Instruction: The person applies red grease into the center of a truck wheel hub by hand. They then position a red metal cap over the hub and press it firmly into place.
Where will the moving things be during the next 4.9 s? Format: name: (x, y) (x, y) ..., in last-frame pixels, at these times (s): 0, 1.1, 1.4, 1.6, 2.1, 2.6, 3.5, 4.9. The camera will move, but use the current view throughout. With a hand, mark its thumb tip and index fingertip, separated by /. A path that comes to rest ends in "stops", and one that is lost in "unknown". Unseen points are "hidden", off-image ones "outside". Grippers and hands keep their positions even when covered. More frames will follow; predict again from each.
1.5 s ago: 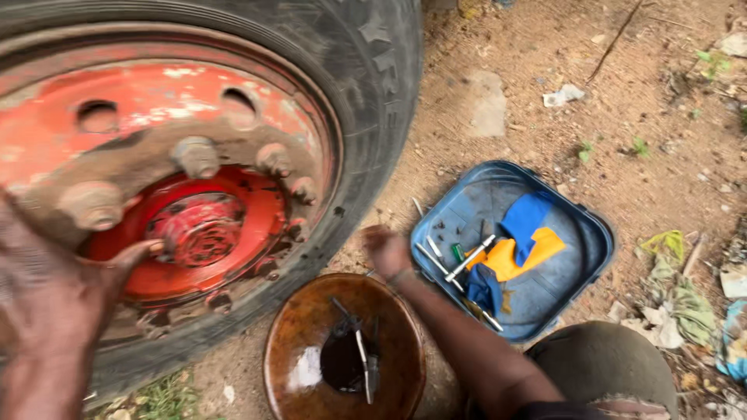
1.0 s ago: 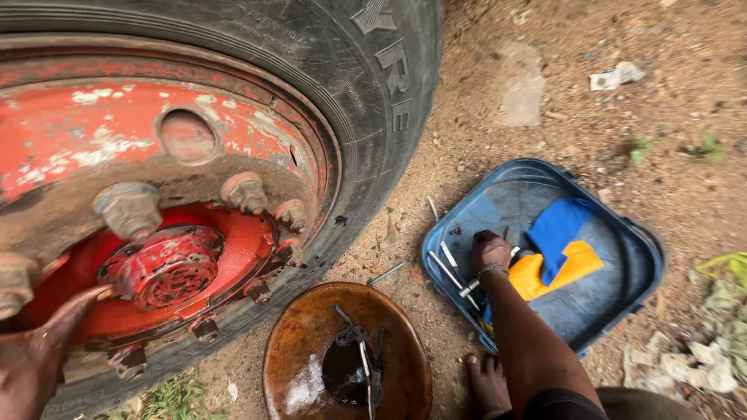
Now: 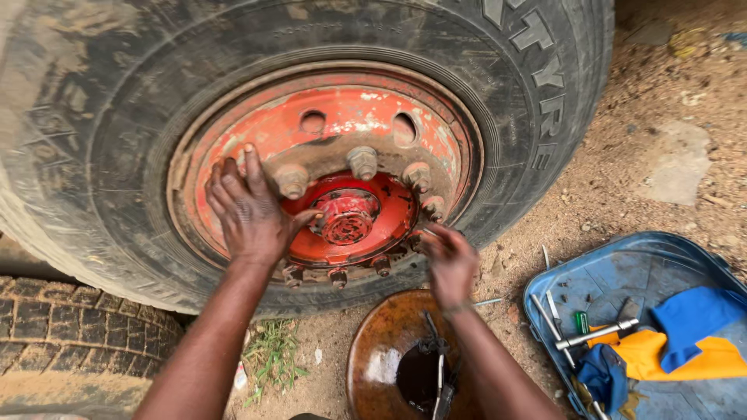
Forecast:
small dark bolt: (417, 233) (369, 208) (367, 208) (371, 205) (373, 205) (371, 206) (369, 206) (361, 209)
right hand: (429, 238)/(429, 230) (370, 206)/(374, 207) (369, 204)/(371, 208) (375, 200)/(374, 220) (376, 202)/(370, 217) (379, 206)/(375, 213) (370, 201)/(378, 224) (367, 202)/(372, 213)

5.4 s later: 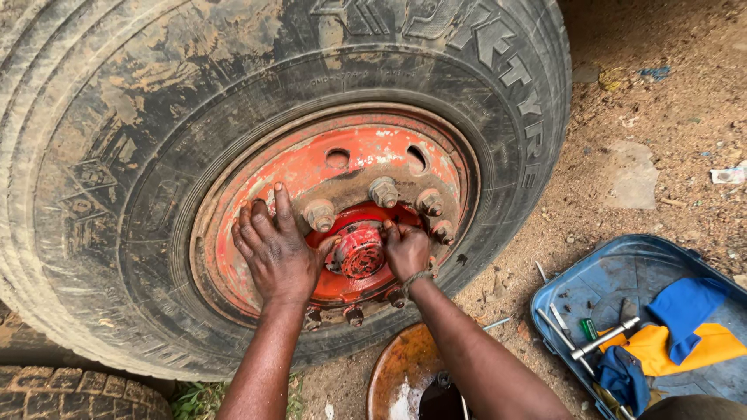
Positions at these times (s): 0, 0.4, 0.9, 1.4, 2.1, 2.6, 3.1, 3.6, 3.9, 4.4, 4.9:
right hand: (387, 228)/(385, 238) (384, 225)/(390, 233) (385, 228)/(384, 240) (380, 230)/(383, 236) (385, 231)/(385, 239) (388, 236)/(383, 248) (378, 223)/(385, 231) (379, 233)/(384, 249) (385, 232)/(381, 240) (382, 226)/(388, 231) (356, 239)/(365, 234)

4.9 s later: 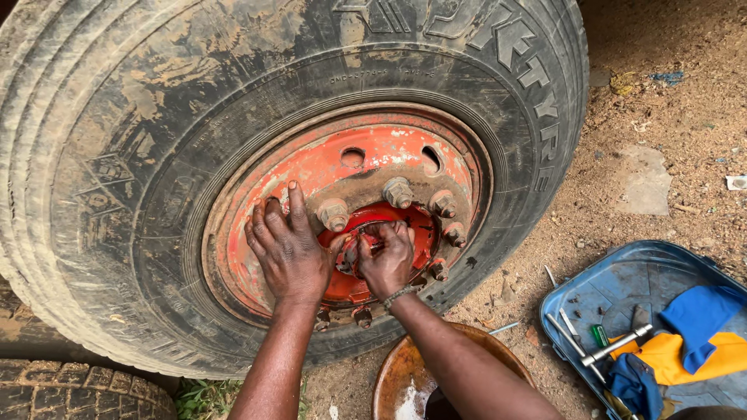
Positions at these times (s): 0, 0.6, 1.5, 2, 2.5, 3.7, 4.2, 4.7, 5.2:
left hand: (345, 238)/(289, 185) (344, 237)/(291, 184) (325, 239)/(264, 208) unknown
right hand: (364, 239)/(372, 234) (361, 233)/(371, 233) (575, 309)/(574, 307) (564, 283)/(567, 284) (532, 291)/(530, 295) (397, 263)/(398, 262) (393, 256)/(396, 261) (400, 265)/(398, 264) (395, 257)/(395, 262)

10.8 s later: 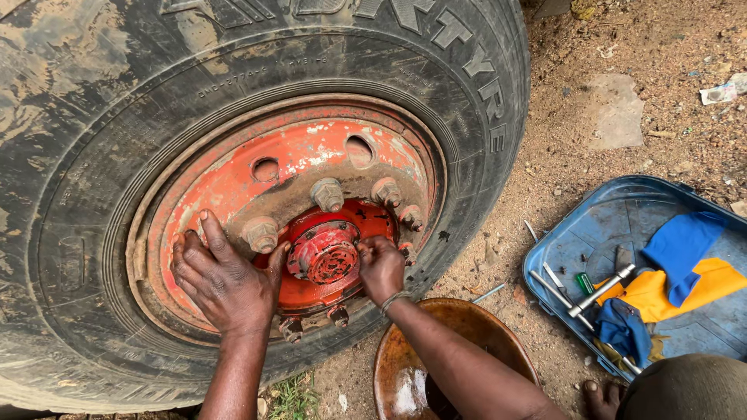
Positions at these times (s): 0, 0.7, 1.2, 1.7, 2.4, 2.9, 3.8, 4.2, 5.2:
right hand: (369, 246)/(364, 248) (367, 248)/(364, 251) (361, 252)/(356, 252) (357, 240)/(357, 250) (367, 250)/(361, 251) (361, 247)/(358, 246) (361, 252)/(359, 255) (361, 244)/(359, 254) (349, 237)/(350, 241)

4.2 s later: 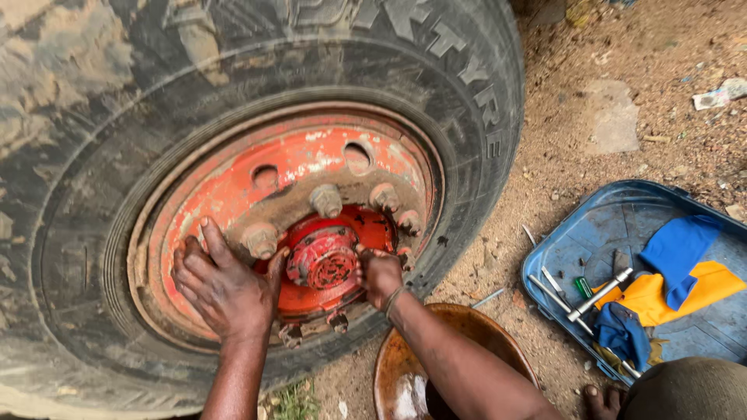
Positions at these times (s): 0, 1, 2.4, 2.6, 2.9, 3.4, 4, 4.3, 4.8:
small dark bolt: (358, 250) (346, 240) hidden hidden hidden hidden hidden hidden hidden
small dark bolt: hidden hidden hidden hidden hidden (350, 272) (251, 298) stops
right hand: (360, 246)/(358, 256) (348, 239)/(349, 243) (557, 241)/(567, 239) (563, 236)/(571, 237) (530, 227)/(528, 229) (357, 280)/(356, 267) (259, 294)/(248, 290) (260, 288)/(248, 286) (253, 290)/(248, 285)

